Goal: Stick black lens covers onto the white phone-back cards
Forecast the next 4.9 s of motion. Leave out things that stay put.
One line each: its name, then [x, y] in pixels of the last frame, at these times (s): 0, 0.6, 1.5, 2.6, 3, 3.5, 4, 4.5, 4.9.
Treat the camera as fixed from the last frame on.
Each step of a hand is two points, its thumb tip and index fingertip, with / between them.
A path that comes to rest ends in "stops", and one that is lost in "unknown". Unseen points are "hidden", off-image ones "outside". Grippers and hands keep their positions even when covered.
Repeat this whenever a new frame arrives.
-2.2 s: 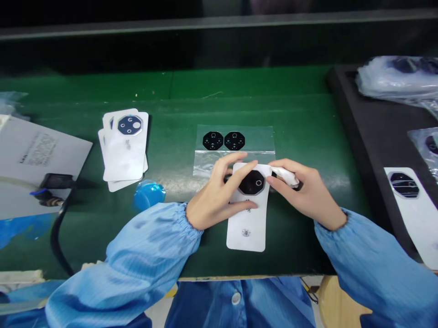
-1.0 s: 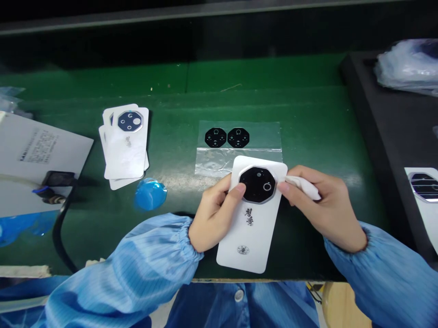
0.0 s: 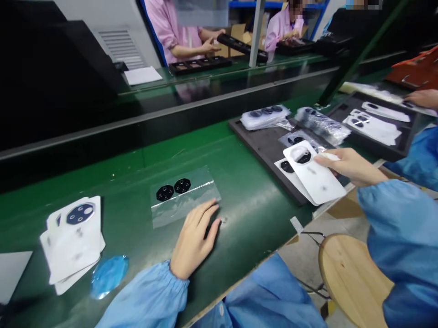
white phone-back card with black lens cover: [313, 172] [308, 187] [301, 186] stops
white phone-back card: [75, 237] [75, 237] [67, 218] [209, 236] stops
small white wiping cloth: [328, 157] [306, 161] [208, 190] [204, 205] stops
blue protective film: [80, 213] [80, 213] [60, 193] [196, 214] [196, 216] [199, 214] [199, 224] [114, 264] [109, 271]
left hand: [216, 221]/[218, 207] [207, 202]/[205, 190] [67, 226]/[47, 219] [194, 204]/[192, 200] [196, 205]/[194, 202] [197, 208]/[194, 202] [195, 231]/[198, 237] [104, 267]/[102, 271] [165, 246]/[160, 234]
right hand: [312, 155]/[311, 166] [290, 166]/[296, 166] [201, 197]/[200, 185] [205, 229]/[196, 203] [204, 229]/[195, 205] [204, 229]/[195, 205] [203, 229]/[196, 205] [203, 228]/[194, 205] [203, 229]/[192, 203]

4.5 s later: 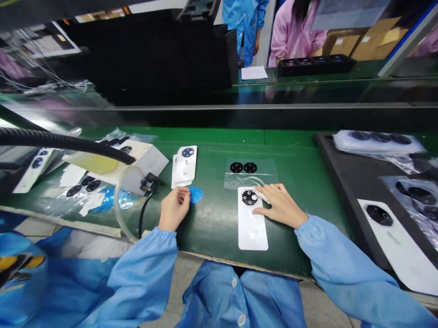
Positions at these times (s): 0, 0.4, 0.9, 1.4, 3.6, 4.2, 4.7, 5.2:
white phone-back card: [253, 219] [253, 219] [251, 217] [252, 217] [56, 288] [67, 293] [195, 252] [267, 213]
small white wiping cloth: [262, 195] [262, 194] [265, 193] [276, 190] hidden [285, 184] [284, 181] [290, 178]
left hand: [191, 191]/[189, 192] [226, 203]/[226, 193] [253, 221]/[252, 185] [254, 218]/[243, 180] [16, 281]/[31, 272] [40, 280]/[52, 274] [205, 239]/[200, 205] [270, 199]/[262, 177]
right hand: [252, 210]/[253, 189] [252, 210]/[253, 187] [254, 205]/[255, 185] [264, 191]/[262, 190] unknown

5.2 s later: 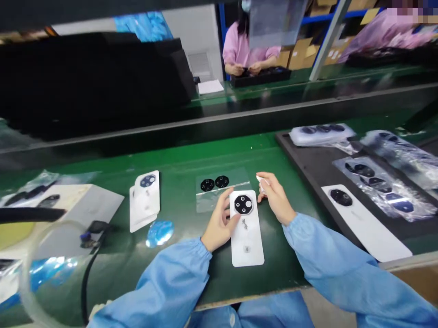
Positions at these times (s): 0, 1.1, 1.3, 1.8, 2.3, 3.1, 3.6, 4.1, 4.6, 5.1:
small white wiping cloth: [261, 183] [243, 207] [244, 209] [249, 203] [247, 208] [265, 184] [252, 192] stops
left hand: [245, 212]/[234, 189] [238, 210]/[230, 189] [237, 212]/[230, 189] [237, 208]/[228, 188] [235, 205]/[225, 187] [236, 207]/[226, 189] [238, 213]/[228, 191] [235, 217]/[233, 200] [235, 217]/[229, 205] [235, 218]/[231, 206]
right hand: [260, 178]/[257, 175] [245, 208]/[237, 206] [247, 209]/[237, 207] [247, 204]/[239, 203] [248, 208]/[238, 207] [257, 187]/[253, 184] [240, 180]/[237, 178] [223, 186]/[219, 178] stops

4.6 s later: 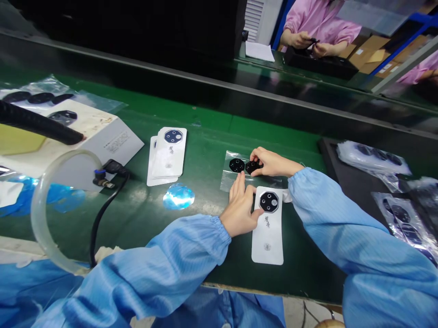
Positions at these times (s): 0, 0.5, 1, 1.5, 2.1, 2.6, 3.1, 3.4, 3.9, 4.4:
black octagonal lens cover: [253, 167] [254, 166] [254, 167] [268, 159] [271, 200] [279, 200] [278, 205] [272, 207] [268, 202] [268, 202]
left hand: [259, 211]/[257, 197] [260, 213]/[258, 199] [260, 212]/[258, 199] [258, 213]/[256, 189] [264, 206]/[275, 191] [276, 213]/[280, 188] [277, 219]/[281, 190] [270, 219]/[276, 190] [265, 214]/[271, 188] [265, 214]/[272, 189]
right hand: [252, 175]/[251, 163] [254, 174]/[249, 161] [249, 171]/[252, 163] [260, 163]/[266, 155] [262, 201]/[270, 178] [295, 195]/[272, 192] [289, 205]/[269, 192] [285, 215]/[284, 199] [275, 226]/[278, 200] [275, 226]/[279, 200]

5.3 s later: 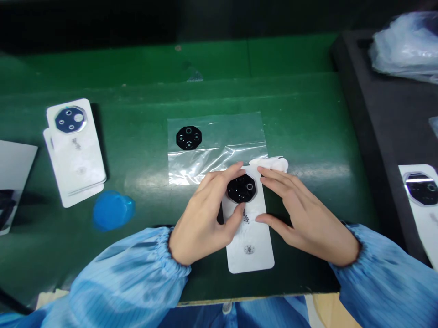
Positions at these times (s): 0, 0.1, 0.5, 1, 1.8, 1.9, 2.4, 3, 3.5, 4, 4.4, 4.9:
white phone-back card: [247, 220] [248, 220] [248, 219] [247, 220] [245, 214] [245, 213] [243, 212] [242, 225] [212, 240] [219, 242] [221, 241] [221, 247]
black octagonal lens cover: [241, 188] [241, 188] [241, 188] [241, 187] [241, 187] [241, 187] [239, 185] [238, 190] [196, 204] [205, 206] stops
left hand: [239, 203]/[245, 164] [239, 204]/[243, 164] [239, 204]/[239, 153] [239, 203]/[244, 153] [239, 202]/[231, 155] [239, 202]/[231, 155] [239, 202]/[232, 155] [240, 206]/[228, 157] unknown
right hand: [259, 217]/[259, 179] [259, 216]/[259, 180] [258, 217]/[256, 186] [260, 216]/[255, 192] [262, 216]/[254, 192] [263, 216]/[253, 192] [272, 222]/[266, 185] [251, 210]/[249, 185] [247, 222]/[243, 179] [249, 225]/[249, 182] [251, 226]/[251, 182] [254, 229]/[255, 183]

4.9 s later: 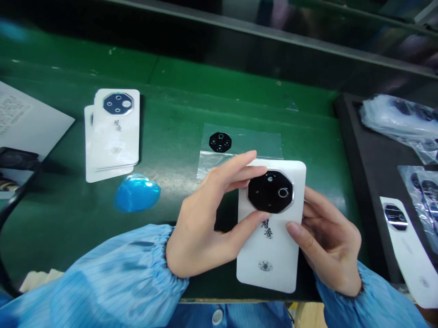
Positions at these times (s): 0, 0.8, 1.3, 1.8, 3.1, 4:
left hand: [264, 214]/[262, 153] [260, 213]/[257, 153] [257, 215]/[253, 154] [256, 213]/[257, 156] [259, 214]/[274, 166] [260, 215]/[289, 172]
right hand: [287, 221]/[293, 184] [284, 222]/[292, 184] [280, 221]/[289, 185] [279, 217]/[280, 189] [279, 205]/[275, 205] [277, 205]/[274, 206]

